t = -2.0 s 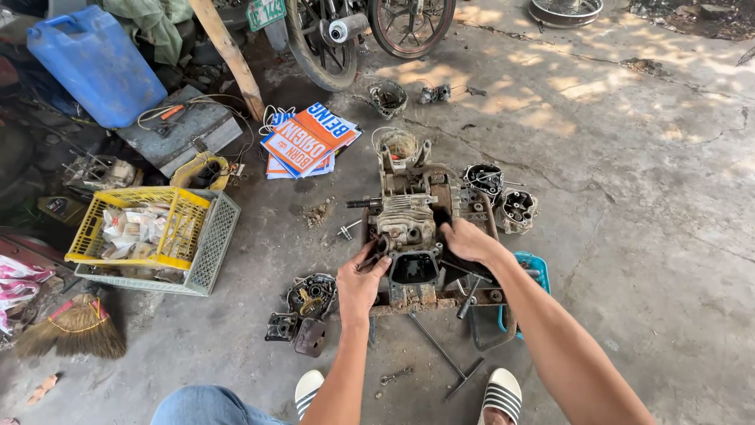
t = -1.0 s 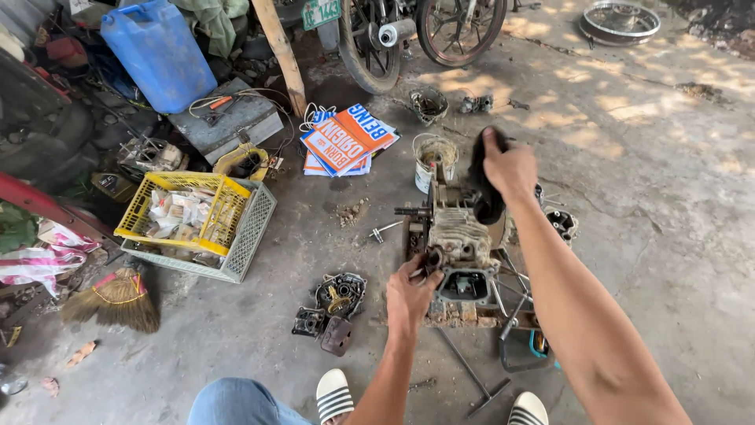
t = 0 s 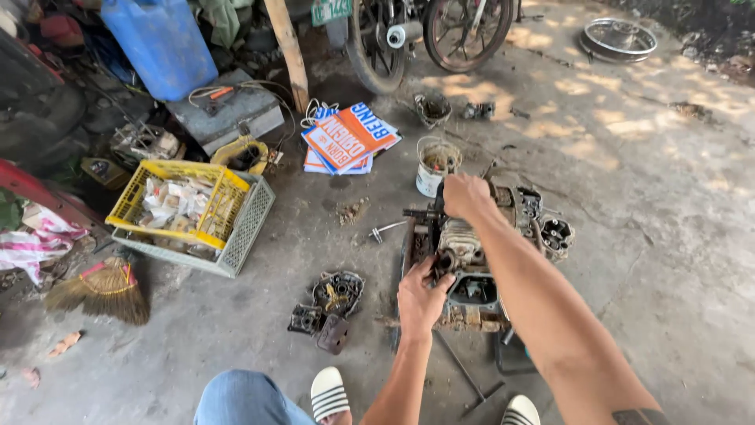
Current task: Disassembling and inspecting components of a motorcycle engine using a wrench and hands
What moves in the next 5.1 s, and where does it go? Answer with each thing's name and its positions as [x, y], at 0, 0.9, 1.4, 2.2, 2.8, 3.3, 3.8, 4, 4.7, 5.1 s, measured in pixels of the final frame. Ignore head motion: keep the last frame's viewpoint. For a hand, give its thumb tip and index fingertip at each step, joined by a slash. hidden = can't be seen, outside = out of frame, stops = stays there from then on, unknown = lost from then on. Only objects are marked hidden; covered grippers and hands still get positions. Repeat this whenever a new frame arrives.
black cloth rag: [440, 196] [444, 198] [450, 192] [536, 338] [526, 352] [448, 299] [493, 298] [462, 312] [437, 332] [453, 294]
right hand: [450, 202]/[457, 200] [448, 190]/[452, 177] [451, 198]/[452, 182] [567, 331]/[556, 328] [541, 359]/[550, 350] [450, 303]/[452, 294] [491, 318]/[492, 302] [471, 319]/[478, 310] [431, 319]/[434, 315] [457, 324]/[458, 299]

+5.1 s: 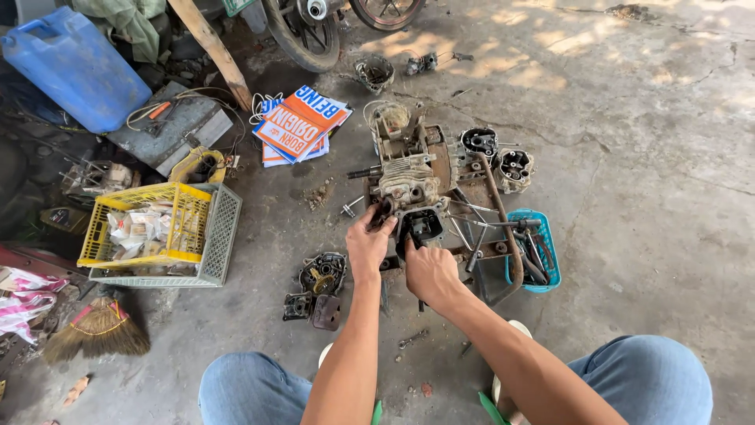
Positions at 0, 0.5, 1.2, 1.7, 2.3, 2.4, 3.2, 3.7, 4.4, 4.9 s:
black cloth rag: [408, 242] [438, 257] [414, 300] [440, 249] [408, 296] [403, 289] [402, 262] [407, 265] [420, 265] [426, 282]
right hand: [417, 268]/[415, 245] [439, 273]/[440, 232] [406, 274]/[417, 245] [443, 276]/[440, 239] [400, 273]/[408, 237] [399, 270]/[408, 238] [404, 258]/[416, 228] [408, 252]/[415, 230] [424, 262]/[430, 254] [423, 266]/[420, 260]

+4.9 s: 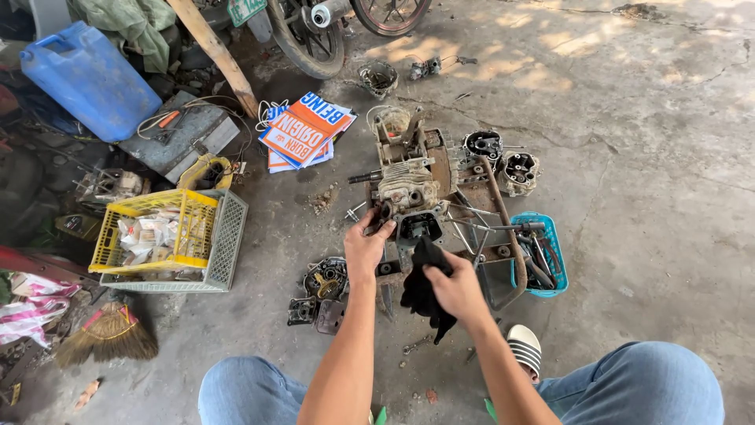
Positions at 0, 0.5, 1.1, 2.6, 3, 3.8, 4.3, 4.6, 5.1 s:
black cloth rag: [425, 287] [422, 245] [433, 240] [430, 214] [428, 241] [394, 285] [386, 266] [376, 210] [402, 207]
left hand: [391, 223]/[372, 211] [392, 222]/[372, 211] [390, 221]/[371, 210] [397, 223]/[383, 210] [400, 226]/[386, 215] [390, 221]/[391, 219] [391, 263]/[376, 248] [381, 217]/[365, 212] [401, 205]/[401, 200]
right hand: [421, 271]/[419, 265] [429, 271]/[434, 235] [444, 265]/[439, 235] [421, 226]/[430, 209] [422, 272]/[424, 261] [402, 279]/[403, 262] [400, 303]/[407, 253] [458, 213]/[460, 199] [452, 208]/[444, 201]

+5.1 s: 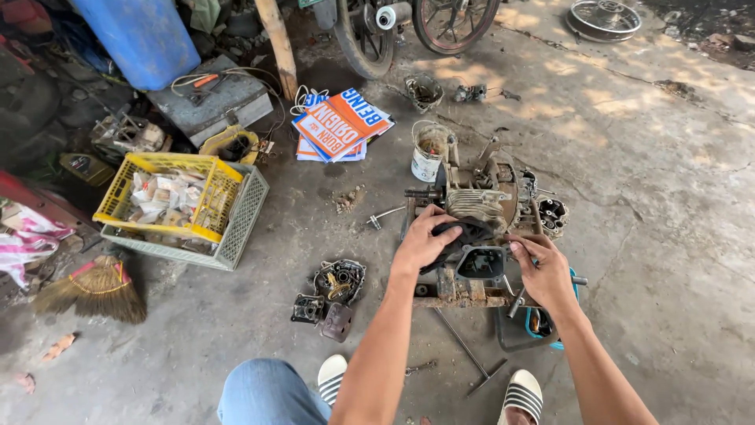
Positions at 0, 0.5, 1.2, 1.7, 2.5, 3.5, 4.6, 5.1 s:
black cloth rag: [458, 234] [437, 238] [446, 248] [455, 247] [441, 266] [448, 275] [436, 228] [411, 251]
left hand: [458, 231]/[457, 227] [429, 236]/[431, 224] [452, 248]/[457, 237] [458, 251]/[463, 239] [446, 274]/[451, 269] [442, 259]/[441, 256] [439, 234]/[433, 225] [413, 244]/[407, 233]

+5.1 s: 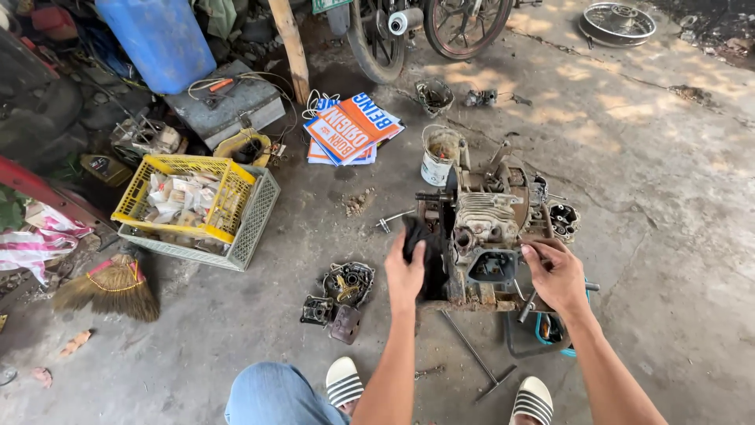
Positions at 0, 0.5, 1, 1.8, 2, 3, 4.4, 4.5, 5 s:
black cloth rag: [422, 250] [450, 242] [461, 195] [468, 186] [455, 200] [434, 206] [453, 236] stops
left hand: [425, 243]/[419, 232] [441, 244]/[445, 236] [476, 222]/[471, 213] [473, 198]/[464, 192] [467, 195]/[463, 192] [452, 193]/[446, 190] [460, 252]/[463, 249] [460, 255]/[462, 253] [458, 270]/[458, 270]

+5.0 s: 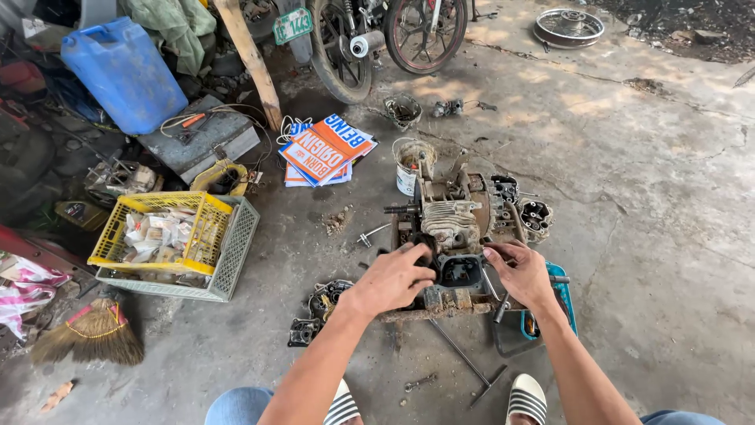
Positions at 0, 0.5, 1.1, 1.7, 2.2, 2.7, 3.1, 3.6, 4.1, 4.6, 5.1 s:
black cloth rag: [421, 249] [377, 270] [426, 257] [426, 252] [397, 283] [403, 304] [410, 277] [412, 291] [401, 327] [490, 283] [468, 247]
left hand: [427, 277]/[428, 278] [389, 252]/[375, 251] [427, 285]/[436, 279] [425, 267]/[438, 253] [402, 265]/[401, 257] [420, 262]/[412, 251] [436, 234]/[432, 226] [456, 237]/[456, 232] [403, 280]/[400, 272] [433, 309]/[418, 276] [447, 264]/[432, 251]
right hand: [488, 251]/[487, 247] [487, 250]/[486, 244] [490, 250]/[488, 246] [489, 251]/[487, 247] [501, 239]/[500, 232] [429, 289]/[418, 286] [437, 263]/[419, 266] [435, 268]/[414, 277] [414, 324]/[403, 333] [485, 308]/[492, 272] [510, 243]/[482, 244]

